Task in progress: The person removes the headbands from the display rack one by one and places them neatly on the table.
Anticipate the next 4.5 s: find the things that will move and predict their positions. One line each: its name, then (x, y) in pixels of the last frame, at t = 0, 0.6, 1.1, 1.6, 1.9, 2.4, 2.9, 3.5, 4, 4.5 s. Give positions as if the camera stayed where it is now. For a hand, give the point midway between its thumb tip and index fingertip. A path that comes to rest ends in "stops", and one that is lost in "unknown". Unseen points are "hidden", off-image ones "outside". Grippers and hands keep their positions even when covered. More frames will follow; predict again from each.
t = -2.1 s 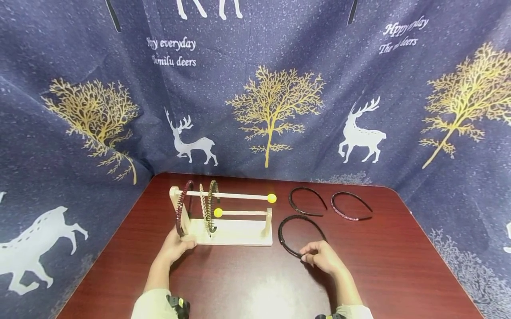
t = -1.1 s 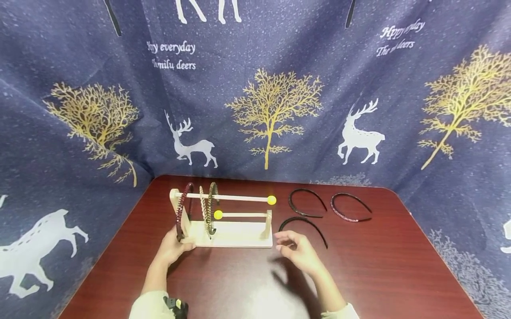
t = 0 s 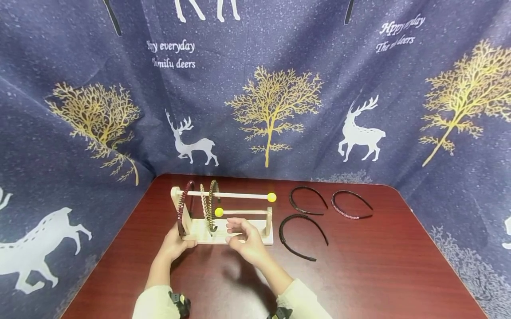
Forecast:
olive-gold braided headband: (211, 204) (211, 204) (212, 202) (217, 197) (223, 197) (234, 197) (244, 195) (262, 192) (275, 189) (289, 192)
right hand: (226, 231) (212, 224) (211, 226) (215, 221) (220, 223) (233, 224) (244, 220) (261, 217) (272, 214) (285, 217)

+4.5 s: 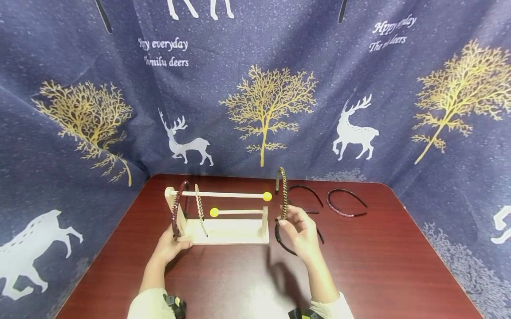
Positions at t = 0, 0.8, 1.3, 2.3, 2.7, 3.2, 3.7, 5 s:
olive-gold braided headband: (284, 191) (316, 202) (336, 209) (354, 221) (353, 228) (352, 233) (351, 230) (352, 227)
right hand: (281, 216) (312, 225) (331, 232) (351, 242) (349, 248) (346, 251) (345, 248) (345, 234)

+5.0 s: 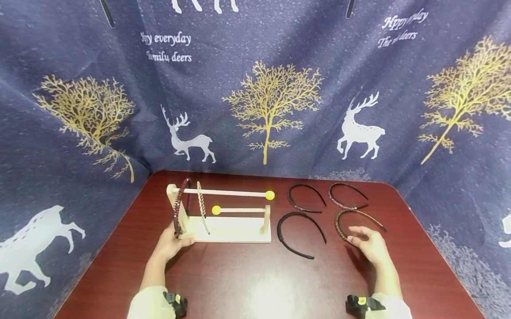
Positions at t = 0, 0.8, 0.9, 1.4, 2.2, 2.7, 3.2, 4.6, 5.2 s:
cream-pink twisted headband: (201, 204) (201, 204) (201, 204) (201, 204) (201, 204) (201, 204) (202, 202) (205, 192) (227, 189)
right hand: (348, 234) (319, 224) (314, 223) (279, 219) (229, 222) (208, 219) (204, 224) (209, 214) (227, 211)

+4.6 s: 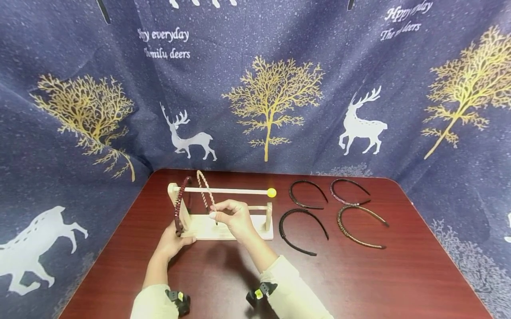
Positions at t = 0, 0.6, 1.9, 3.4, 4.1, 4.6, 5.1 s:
cream-pink twisted headband: (206, 191) (228, 187) (288, 179) (349, 204) (388, 219) (414, 225) (422, 226)
right hand: (210, 213) (228, 210) (278, 200) (340, 223) (373, 233) (396, 236) (406, 236)

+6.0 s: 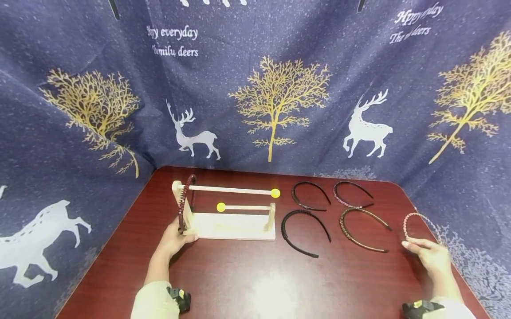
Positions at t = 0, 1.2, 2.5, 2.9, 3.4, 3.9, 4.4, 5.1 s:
right hand: (404, 242) (403, 242) (355, 224) (330, 215) (294, 213) (266, 217) (242, 215) (214, 211)

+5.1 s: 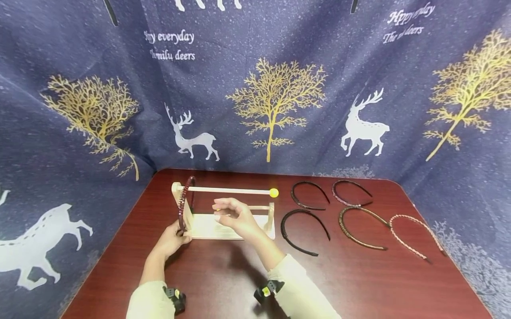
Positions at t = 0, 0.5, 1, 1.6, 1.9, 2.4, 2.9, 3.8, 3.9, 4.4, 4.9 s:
dark red braided headband: (184, 201) (184, 201) (183, 201) (195, 194) (204, 191) (228, 189) (262, 183) (310, 194) (315, 198) (341, 217) (360, 241)
right hand: (213, 211) (192, 208) (185, 210) (192, 208) (201, 206) (223, 206) (256, 201) (301, 216) (305, 220) (333, 236) (353, 257)

